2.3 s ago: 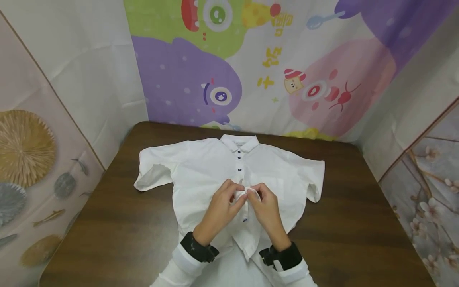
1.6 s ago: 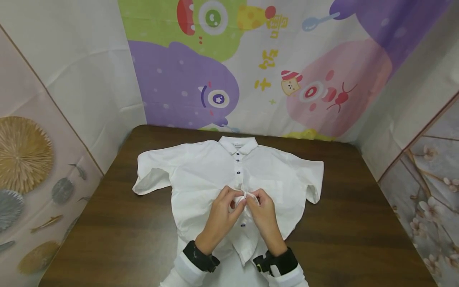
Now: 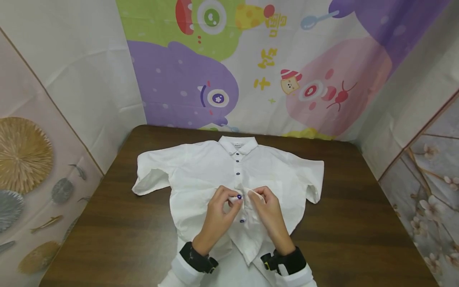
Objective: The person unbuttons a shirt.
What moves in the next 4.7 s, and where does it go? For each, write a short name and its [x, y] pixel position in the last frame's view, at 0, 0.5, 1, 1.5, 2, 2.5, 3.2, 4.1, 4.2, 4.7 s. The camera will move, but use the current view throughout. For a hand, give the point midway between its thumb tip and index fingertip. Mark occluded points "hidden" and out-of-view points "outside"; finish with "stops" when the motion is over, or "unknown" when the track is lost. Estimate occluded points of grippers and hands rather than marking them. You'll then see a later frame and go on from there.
white button-up shirt: [236, 194] [235, 194] [235, 193] [236, 195] [236, 197] [237, 197] [237, 199] [237, 201] stops
left hand: [238, 196] [232, 198] [235, 205] [238, 203] [236, 181] [240, 179] [237, 180] [232, 188] [231, 190] [230, 208]
right hand: [247, 192] [247, 196] [238, 189] [243, 179] [244, 179] [243, 179] [243, 177] [253, 183] [256, 183] [263, 193]

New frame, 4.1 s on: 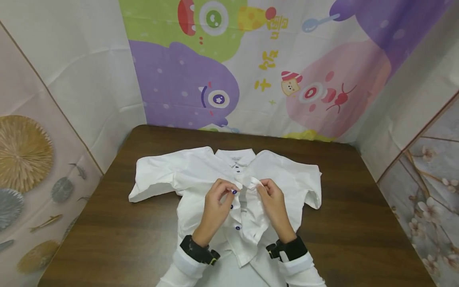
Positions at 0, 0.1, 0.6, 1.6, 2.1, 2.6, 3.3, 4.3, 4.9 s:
white button-up shirt: [237, 202] [237, 202] [236, 205] [234, 206] [234, 205] [236, 207] [237, 213] stops
left hand: [233, 189] [232, 191] [231, 209] [231, 221] [230, 222] [234, 192] [244, 186] [243, 190] [243, 191]
right hand: [253, 183] [257, 184] [263, 194] [239, 205] [240, 198] [244, 185] stops

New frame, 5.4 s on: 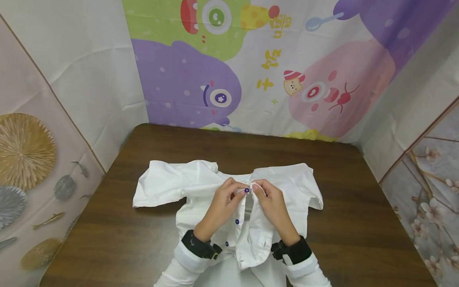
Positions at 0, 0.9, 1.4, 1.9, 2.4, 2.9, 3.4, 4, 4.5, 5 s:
left hand: [245, 188] [233, 195] [228, 213] [232, 227] [234, 235] [231, 222] [245, 190] stops
right hand: [248, 183] [255, 193] [253, 223] [234, 209] [239, 214] [246, 202] [250, 187] stops

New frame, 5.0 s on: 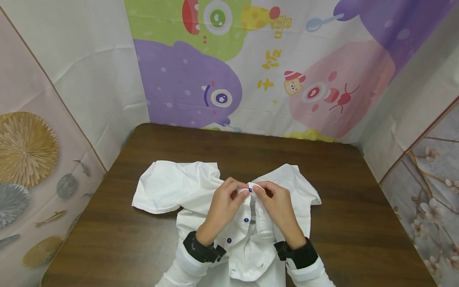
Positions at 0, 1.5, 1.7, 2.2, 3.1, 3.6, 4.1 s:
left hand: [246, 188] [231, 194] [230, 197] [230, 206] [239, 178] [240, 185] [242, 187]
right hand: [251, 185] [250, 210] [246, 209] [238, 199] [244, 183] stops

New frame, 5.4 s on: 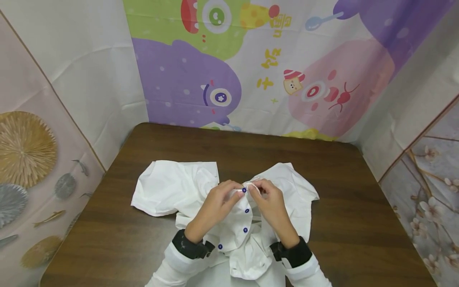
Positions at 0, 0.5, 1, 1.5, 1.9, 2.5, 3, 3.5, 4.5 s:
white button-up shirt: [235, 220] [234, 221] [234, 222] [234, 222] [233, 222] [232, 221] [232, 220] [237, 204] [237, 192]
left hand: [241, 190] [235, 199] [226, 220] [225, 210] [221, 200] [213, 208] [210, 188] [217, 144] [224, 114]
right hand: [245, 185] [247, 198] [246, 225] [247, 202] [233, 192] [250, 197] [254, 188] [269, 147] [266, 122]

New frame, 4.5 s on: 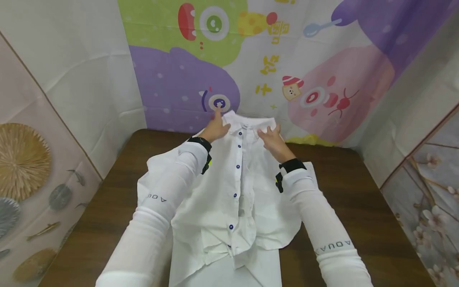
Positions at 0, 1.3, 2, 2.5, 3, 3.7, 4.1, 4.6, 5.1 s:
left hand: [222, 120] [181, 193] [199, 170] [200, 167] [200, 171] [205, 233] [203, 241] [188, 244] [202, 234]
right hand: [265, 128] [292, 209] [285, 182] [275, 183] [279, 183] [260, 240] [249, 254] [278, 246] [294, 272]

